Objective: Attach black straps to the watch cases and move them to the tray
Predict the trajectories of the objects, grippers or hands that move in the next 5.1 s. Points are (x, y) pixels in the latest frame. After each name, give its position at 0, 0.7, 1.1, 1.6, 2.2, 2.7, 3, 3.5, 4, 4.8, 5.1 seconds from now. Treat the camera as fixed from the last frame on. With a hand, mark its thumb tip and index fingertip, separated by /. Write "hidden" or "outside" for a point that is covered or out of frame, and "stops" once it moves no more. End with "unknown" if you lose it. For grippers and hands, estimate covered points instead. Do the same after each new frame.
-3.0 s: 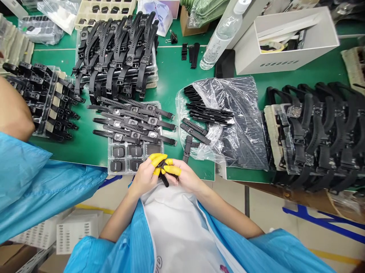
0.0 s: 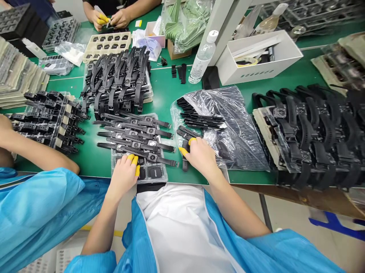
black watch case: (135, 160) (151, 170) (157, 174) (159, 174) (159, 175) (160, 175) (158, 177) (149, 179) (129, 167) (159, 175) (159, 176)
black watch strap: (185, 155) (166, 184) (169, 185) (171, 183) (170, 183) (169, 184) (169, 187) (171, 192) (146, 182) (160, 189) (158, 187)
left hand: (137, 166)/(137, 160) (150, 175)/(152, 166) (153, 179)/(162, 167) (156, 179)/(163, 165) (156, 181)/(164, 171) (156, 179)/(163, 168) (156, 180)/(164, 172) (158, 178)/(157, 175) (136, 166)/(134, 160) (155, 179)/(163, 167) (155, 180)/(162, 166)
right hand: (182, 148)/(188, 147) (162, 176)/(163, 178) (160, 178)/(162, 182) (163, 174)/(163, 173) (163, 173)/(164, 172) (164, 172)/(164, 172) (161, 175)/(162, 175) (164, 173)/(162, 180) (161, 182)/(164, 182) (160, 178)/(164, 183) (162, 178)/(165, 181)

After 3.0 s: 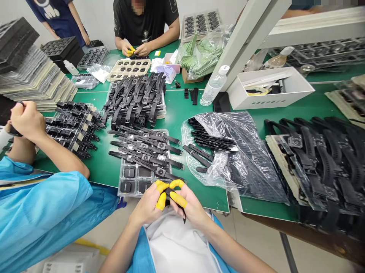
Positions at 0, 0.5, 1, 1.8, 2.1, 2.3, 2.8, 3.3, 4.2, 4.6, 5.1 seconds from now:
black watch case: (167, 193) (158, 193) (139, 177) (168, 190) (168, 192) (168, 194) (168, 196) (159, 186) (145, 171) stops
black watch strap: (179, 205) (181, 209) (155, 195) (170, 206) (167, 204) (169, 200) (166, 207) (148, 185) (130, 164) stops
left hand: (164, 195)/(173, 189) (167, 194)/(166, 190) (146, 178)/(144, 171) (163, 194)/(172, 183) (163, 195)/(172, 182) (165, 199)/(173, 185) (164, 201)/(173, 189) (143, 189)/(149, 178) (164, 200)/(162, 192) (163, 198)/(163, 205) (161, 193)/(161, 202)
right hand: (171, 191)/(171, 191) (173, 189)/(170, 196) (170, 198)/(172, 199) (169, 194)/(172, 199) (171, 194)/(174, 198) (171, 195)/(173, 199) (169, 197)/(171, 202) (168, 197)/(166, 196) (161, 188)/(164, 195) (162, 196)/(170, 207) (163, 197)/(167, 206)

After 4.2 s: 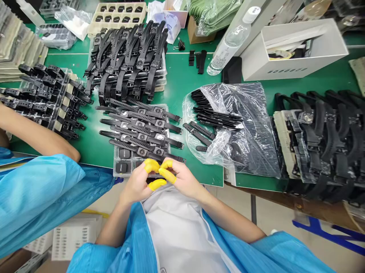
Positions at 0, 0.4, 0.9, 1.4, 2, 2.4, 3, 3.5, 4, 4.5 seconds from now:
black watch case: (124, 153) (124, 153) (124, 153) (124, 153) (123, 153) (123, 156) (159, 166) (171, 185) (167, 194) (160, 200)
black watch strap: (197, 134) (197, 134) (197, 134) (197, 134) (197, 136) (205, 136) (182, 186) (185, 204) (181, 217) (177, 218)
left hand: (162, 181)/(160, 173) (162, 179)/(162, 185) (160, 174)/(160, 182) (122, 160)/(125, 159) (119, 162)/(120, 159) (119, 158)/(122, 153) (158, 173)/(163, 163) (163, 189)/(178, 181) (159, 199)/(170, 189) (157, 203)/(162, 193)
right hand: (159, 170)/(162, 175) (160, 178)/(168, 187) (161, 178)/(166, 186) (200, 145)/(197, 141) (205, 144)/(205, 139) (213, 140)/(213, 137) (176, 176)/(172, 180) (178, 192)/(174, 194) (170, 206)/(171, 202) (161, 207)/(167, 205)

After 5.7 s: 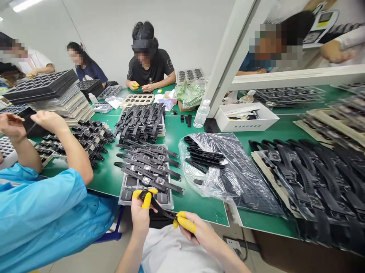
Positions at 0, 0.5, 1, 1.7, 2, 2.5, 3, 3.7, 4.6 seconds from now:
black watch case: (145, 195) (160, 144) (152, 142) (171, 155) (173, 155) (172, 153) (175, 152) (174, 146) (130, 174)
black watch strap: (164, 212) (172, 154) (167, 149) (174, 167) (176, 167) (175, 164) (178, 163) (180, 150) (144, 175)
left hand: (149, 192)/(147, 192) (169, 144)/(162, 144) (157, 136)/(152, 140) (169, 154)/(174, 146) (166, 157)/(176, 148) (167, 154)/(175, 147) (172, 155)/(178, 147) (170, 148)/(177, 138) (123, 173)/(127, 176)
right hand: (175, 215)/(178, 227) (173, 153)/(178, 159) unknown

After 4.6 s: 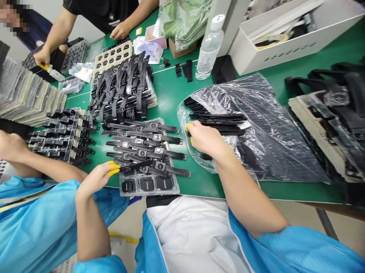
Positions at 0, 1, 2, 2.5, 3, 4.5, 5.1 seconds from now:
black watch strap: (140, 164) (142, 175) (142, 175) hidden hidden hidden hidden
black watch case: (165, 183) (165, 183) (163, 181) (154, 139) (155, 120) (166, 131) (166, 131)
black watch strap: (191, 130) (181, 116) (174, 129) (189, 117) hidden (174, 143) (173, 142)
left hand: (114, 171)/(121, 171) (119, 167)/(120, 167) (161, 186)/(163, 188) (158, 142)/(159, 139) (159, 123)/(156, 119) (160, 135)/(169, 124) (161, 135)/(170, 123)
right hand: (196, 135)/(189, 133) (185, 119)/(184, 117) (182, 132)/(179, 127) (185, 122)/(186, 115) unknown

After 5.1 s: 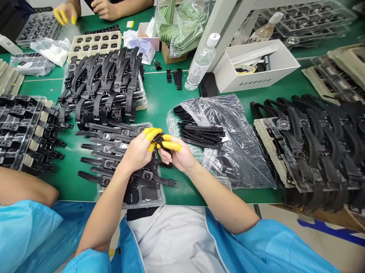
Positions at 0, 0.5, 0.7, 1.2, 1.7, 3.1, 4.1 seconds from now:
left hand: (152, 142)/(163, 131) (155, 144)/(163, 131) (155, 145)/(161, 134) (153, 147)/(158, 138) (153, 147)/(159, 139) (150, 145)/(164, 133) (155, 147)/(164, 137)

